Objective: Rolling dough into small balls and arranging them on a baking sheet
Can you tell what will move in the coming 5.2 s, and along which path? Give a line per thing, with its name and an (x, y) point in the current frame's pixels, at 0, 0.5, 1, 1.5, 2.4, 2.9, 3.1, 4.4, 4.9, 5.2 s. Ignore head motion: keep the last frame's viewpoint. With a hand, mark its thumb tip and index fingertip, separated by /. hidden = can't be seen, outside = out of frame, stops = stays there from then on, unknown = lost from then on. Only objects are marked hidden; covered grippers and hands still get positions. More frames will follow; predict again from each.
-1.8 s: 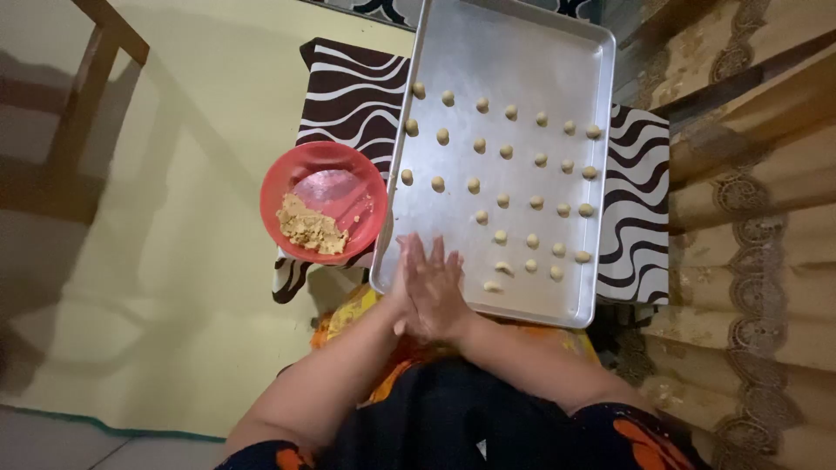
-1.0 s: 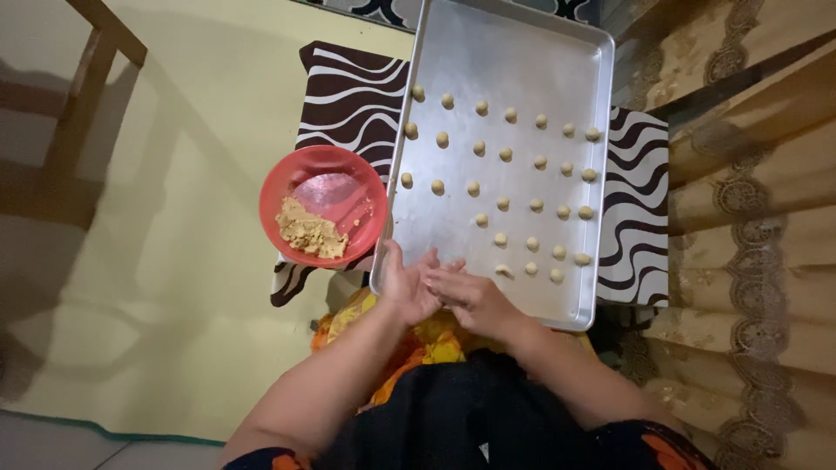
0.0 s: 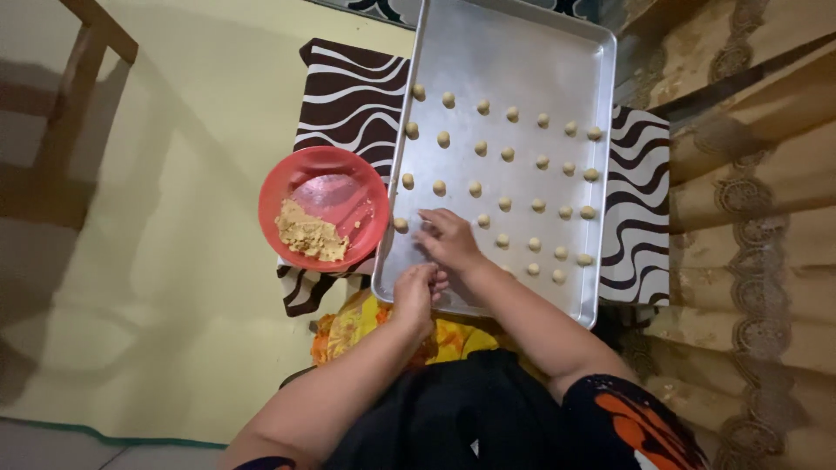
small dough ball: (483, 221) (483, 221) (479, 218) (433, 227) stops
small dough ball: (533, 269) (533, 269) (533, 269) (533, 269) (533, 269) (533, 269) (533, 269) (535, 267) (500, 258) (429, 266)
left hand: (434, 266)/(434, 267) (436, 267)/(437, 272) (440, 267)/(441, 271) (437, 266)/(439, 269) (447, 270)/(448, 275) (447, 274)/(449, 276) (446, 274)/(448, 278) (452, 277)/(454, 283) (478, 305)/(479, 311) (487, 329)/(469, 321)
right hand: (415, 236)/(416, 215) (518, 262)/(516, 258) (481, 229)/(479, 213) (430, 236)/(435, 221) (496, 298)/(500, 286) (495, 304)/(501, 288) (517, 293)/(521, 285) (535, 277)/(540, 259) (496, 267)/(501, 254) (425, 277)/(430, 264)

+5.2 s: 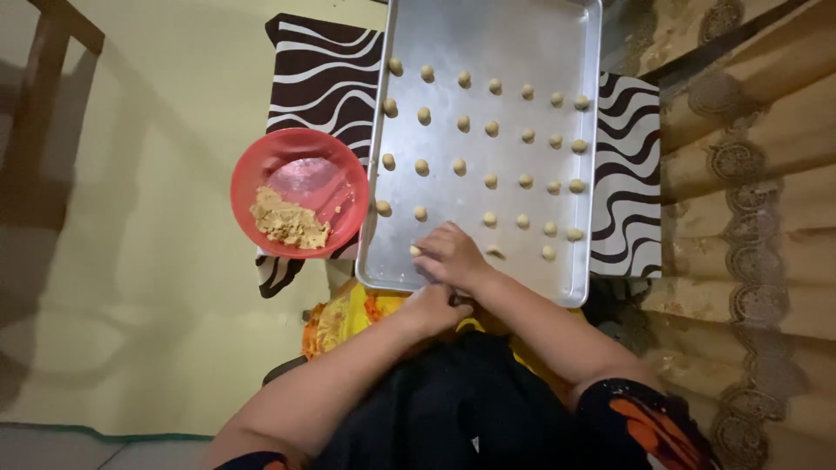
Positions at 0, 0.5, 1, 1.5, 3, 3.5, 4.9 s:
small dough ball: (415, 249) (374, 262) stops
small dough ball: (549, 252) (549, 252) (549, 252) (549, 252) (549, 252) (549, 252) (417, 269)
left hand: (476, 309)/(459, 304) (466, 317)/(438, 309) (464, 319)/(439, 314) (467, 316)/(442, 315) (464, 316)/(441, 314) (465, 319)/(442, 315) (468, 331)/(452, 316)
right hand: (412, 260)/(416, 248) (373, 274)/(373, 259) (374, 275)/(370, 252) (382, 224)/(380, 202) (415, 224)/(418, 210) (435, 239)/(435, 213) (416, 280)/(416, 269)

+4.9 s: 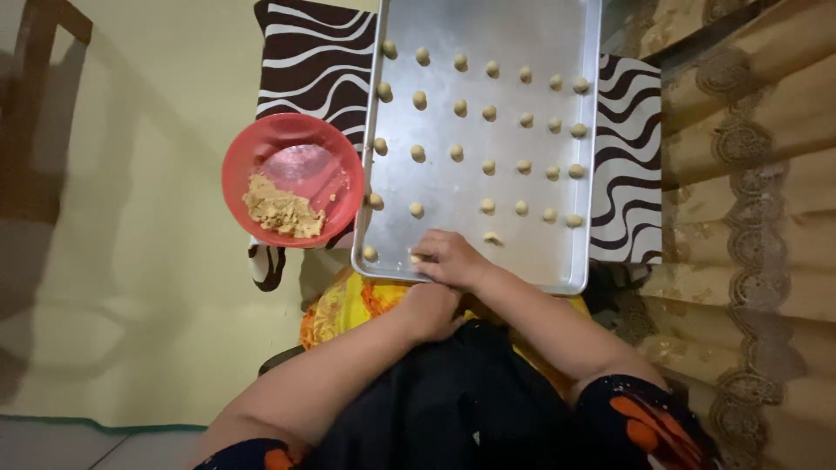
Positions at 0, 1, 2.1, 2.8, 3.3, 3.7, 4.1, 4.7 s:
small dough ball: (487, 205) (487, 205) (487, 205) (487, 205) (487, 205) (483, 208) (478, 209) (452, 207)
small pale dough piece: (492, 238) (492, 238) (492, 238) (506, 241) hidden hidden hidden (515, 243)
right hand: (415, 268)/(414, 256) (430, 236)/(429, 225) (497, 267)/(506, 251) (502, 247)/(505, 236) (491, 225)/(496, 206) (481, 215)/(479, 202) (473, 216)/(478, 200) (446, 215)/(453, 199)

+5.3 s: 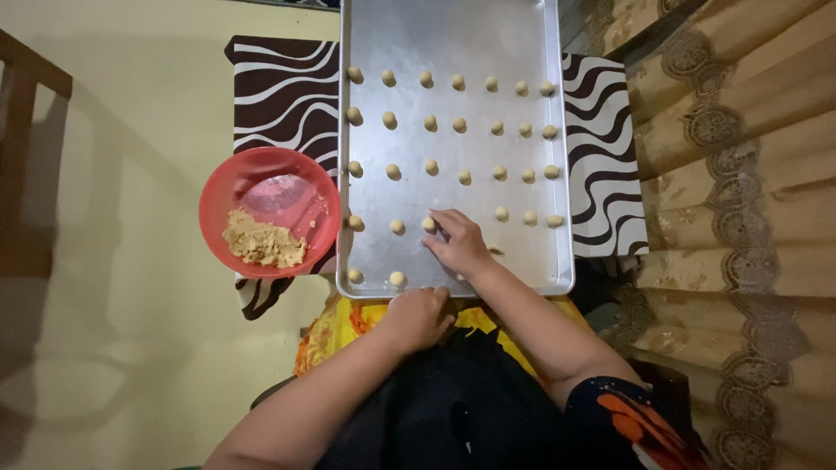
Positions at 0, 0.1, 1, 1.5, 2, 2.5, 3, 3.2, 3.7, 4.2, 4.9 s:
small pale dough piece: (495, 249) (495, 249) (495, 249) (495, 249) (495, 249) (495, 249) (495, 249) (495, 249) (495, 251) (512, 255) (547, 273)
right hand: (425, 240)/(429, 215) (427, 239)/(433, 217) (457, 195)/(458, 177) (510, 209)/(507, 203) (507, 229)/(506, 214) (505, 231)/(514, 201) (526, 230)/(528, 207) (542, 230)/(544, 212) (491, 261)/(497, 241) (511, 259)/(513, 248) (547, 276)/(550, 267)

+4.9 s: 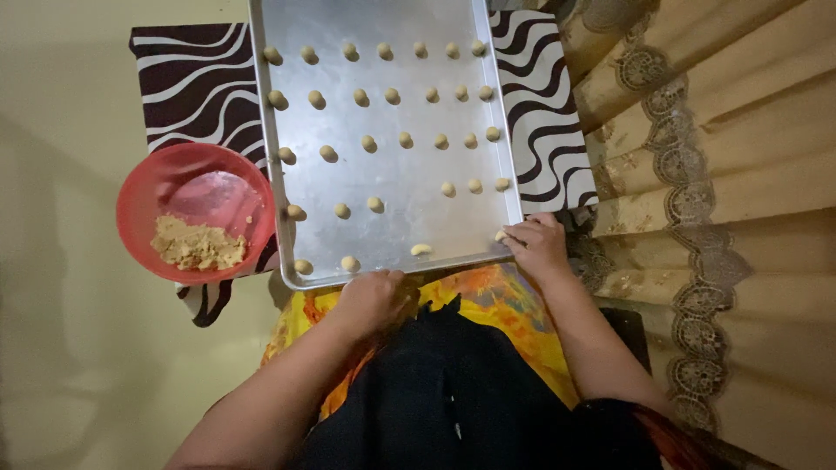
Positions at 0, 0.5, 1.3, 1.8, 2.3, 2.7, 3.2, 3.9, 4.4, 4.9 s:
small pale dough piece: (502, 236) (498, 236) (381, 263) (362, 271) hidden hidden hidden hidden hidden hidden
left hand: (411, 299)/(396, 287) (410, 301)/(395, 289) (342, 222)/(375, 226) (308, 217)/(366, 238) (327, 303)/(330, 202) (321, 227)/(348, 216) (282, 230)/(363, 199) (293, 226)/(355, 208) (296, 218)/(363, 194) (326, 247)/(348, 207)
right hand: (504, 239)/(505, 230) (499, 243)/(501, 229) (383, 266)/(379, 254) (348, 258)/(338, 216) (322, 295)/(340, 209) (329, 267)/(349, 193) (322, 287)/(353, 198) (327, 343)/(327, 253) (342, 271)/(375, 185) (331, 309)/(348, 211)

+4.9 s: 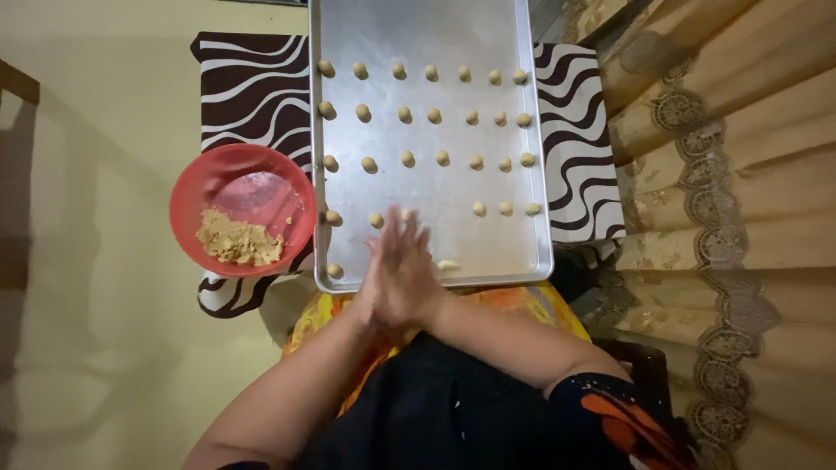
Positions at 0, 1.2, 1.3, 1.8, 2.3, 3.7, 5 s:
left hand: (362, 251)/(387, 215) (352, 232)/(415, 240) (342, 228)/(398, 227) (353, 218)/(419, 220) (337, 226)/(402, 230) (382, 227)/(402, 227) (350, 230)/(415, 242)
right hand: (364, 311)/(389, 219) (349, 320)/(374, 229) (364, 339)/(363, 260) (374, 282)/(400, 206) (408, 283)/(384, 273) (447, 267)/(445, 260) (364, 352)/(373, 251)

